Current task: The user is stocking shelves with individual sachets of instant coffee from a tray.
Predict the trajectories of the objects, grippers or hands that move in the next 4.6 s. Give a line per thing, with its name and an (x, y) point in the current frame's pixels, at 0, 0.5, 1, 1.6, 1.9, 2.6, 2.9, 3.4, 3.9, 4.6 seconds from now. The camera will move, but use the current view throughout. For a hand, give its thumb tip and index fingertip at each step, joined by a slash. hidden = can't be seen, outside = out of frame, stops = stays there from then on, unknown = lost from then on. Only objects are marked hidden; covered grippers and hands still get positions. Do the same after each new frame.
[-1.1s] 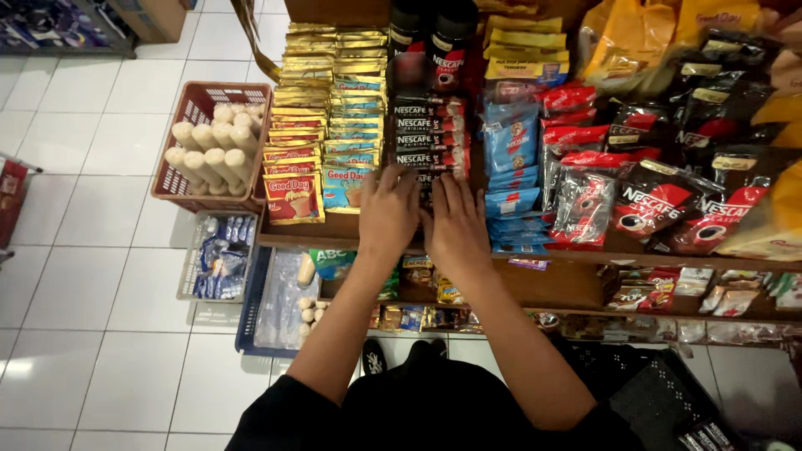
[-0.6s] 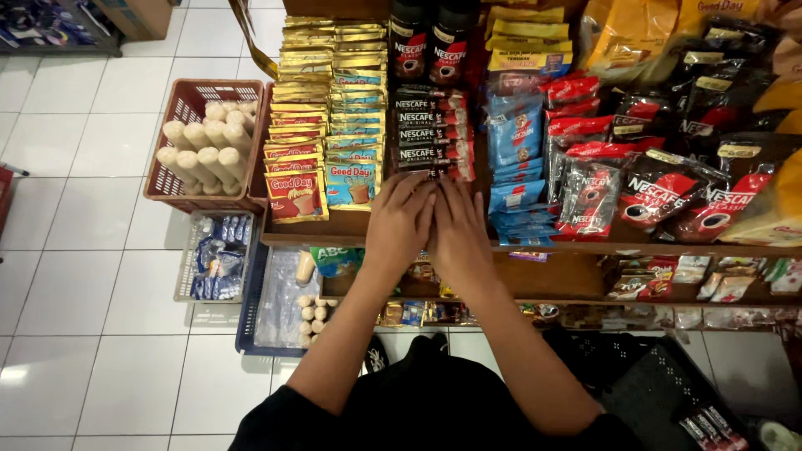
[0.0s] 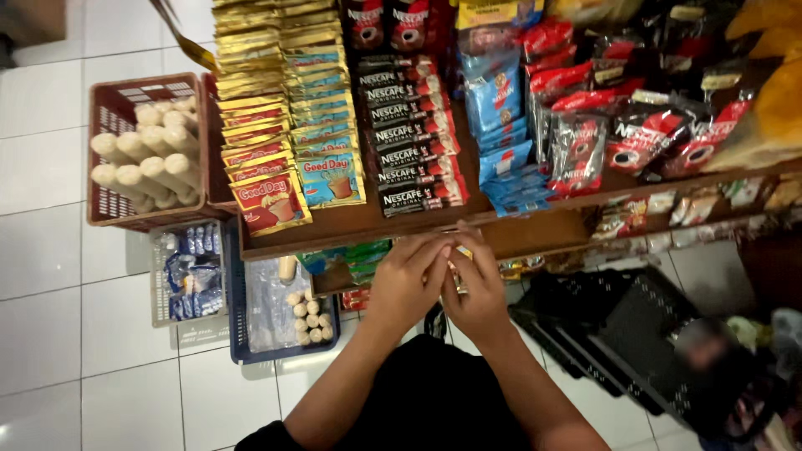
left hand: (450, 250)/(454, 238) (486, 306)/(489, 297) (614, 415)/(618, 404) outside (741, 426)/(741, 423) (740, 372)/(731, 368) (710, 368)/(703, 365) (676, 342)/(660, 328) (692, 337)/(679, 328) (715, 344)/(700, 327)
right hand: (443, 260)/(441, 249) (479, 310)/(477, 304) (606, 412)/(607, 408) outside (747, 435)/(746, 428) (763, 391)/(759, 383) (746, 390)/(746, 384) (739, 366)/(736, 365) (734, 354)/(741, 352) (725, 356)/(733, 352)

